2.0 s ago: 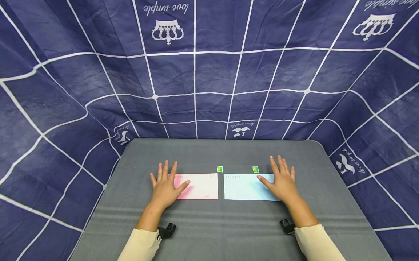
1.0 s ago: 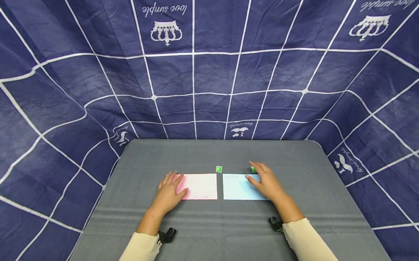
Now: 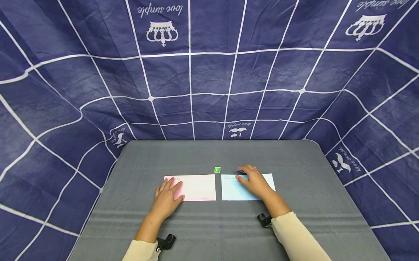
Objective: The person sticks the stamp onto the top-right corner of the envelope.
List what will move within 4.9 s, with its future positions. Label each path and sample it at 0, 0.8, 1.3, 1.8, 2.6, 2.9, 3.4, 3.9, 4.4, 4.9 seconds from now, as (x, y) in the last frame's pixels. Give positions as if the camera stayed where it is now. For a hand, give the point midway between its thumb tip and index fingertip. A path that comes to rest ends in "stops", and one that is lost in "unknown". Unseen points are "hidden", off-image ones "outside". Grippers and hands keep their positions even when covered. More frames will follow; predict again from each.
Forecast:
right hand: (235, 175) (225, 176) (221, 174) (218, 172) (218, 170) stops

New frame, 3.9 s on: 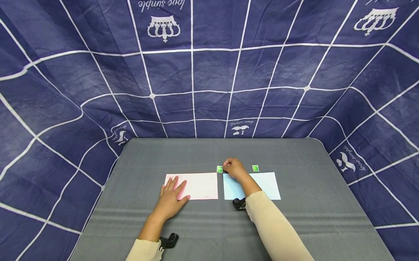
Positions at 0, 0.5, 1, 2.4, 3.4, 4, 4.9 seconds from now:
small green postage stamp: (220, 169) (220, 168) (221, 168) (216, 170) (210, 174) (208, 176) (208, 177)
right hand: (222, 169) (222, 168) (223, 168) (218, 171) (212, 174) (209, 176) (209, 177)

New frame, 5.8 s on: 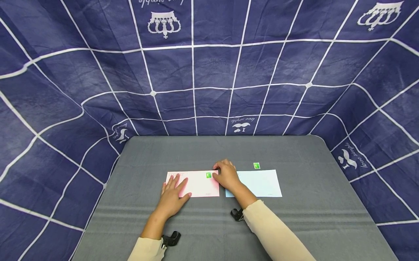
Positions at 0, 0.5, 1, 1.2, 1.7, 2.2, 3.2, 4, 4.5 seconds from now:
right hand: (211, 174) (207, 181) (206, 185) (205, 186) (204, 187) (204, 186) (210, 176) (214, 173) (219, 172)

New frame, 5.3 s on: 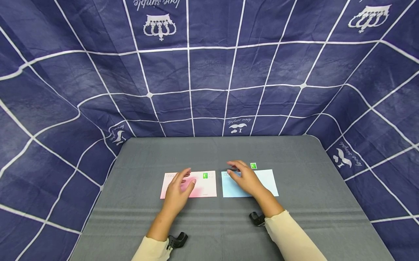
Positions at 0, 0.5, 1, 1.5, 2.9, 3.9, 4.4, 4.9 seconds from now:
left hand: (190, 176) (197, 180) (205, 184) (214, 190) (237, 203) (239, 205) unknown
right hand: (226, 169) (233, 167) (241, 166) (249, 165) (256, 167) (254, 168) (256, 167) (257, 165)

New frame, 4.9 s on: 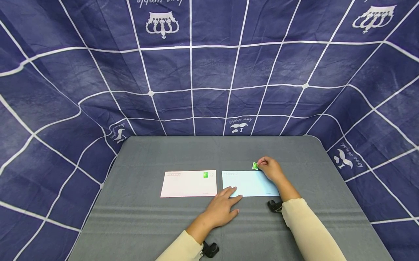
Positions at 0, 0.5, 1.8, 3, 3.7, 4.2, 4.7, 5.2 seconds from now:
small green postage stamp: (255, 166) (257, 165) (261, 167) (265, 173) stops
right hand: (258, 165) (259, 163) (263, 165) (267, 171) stops

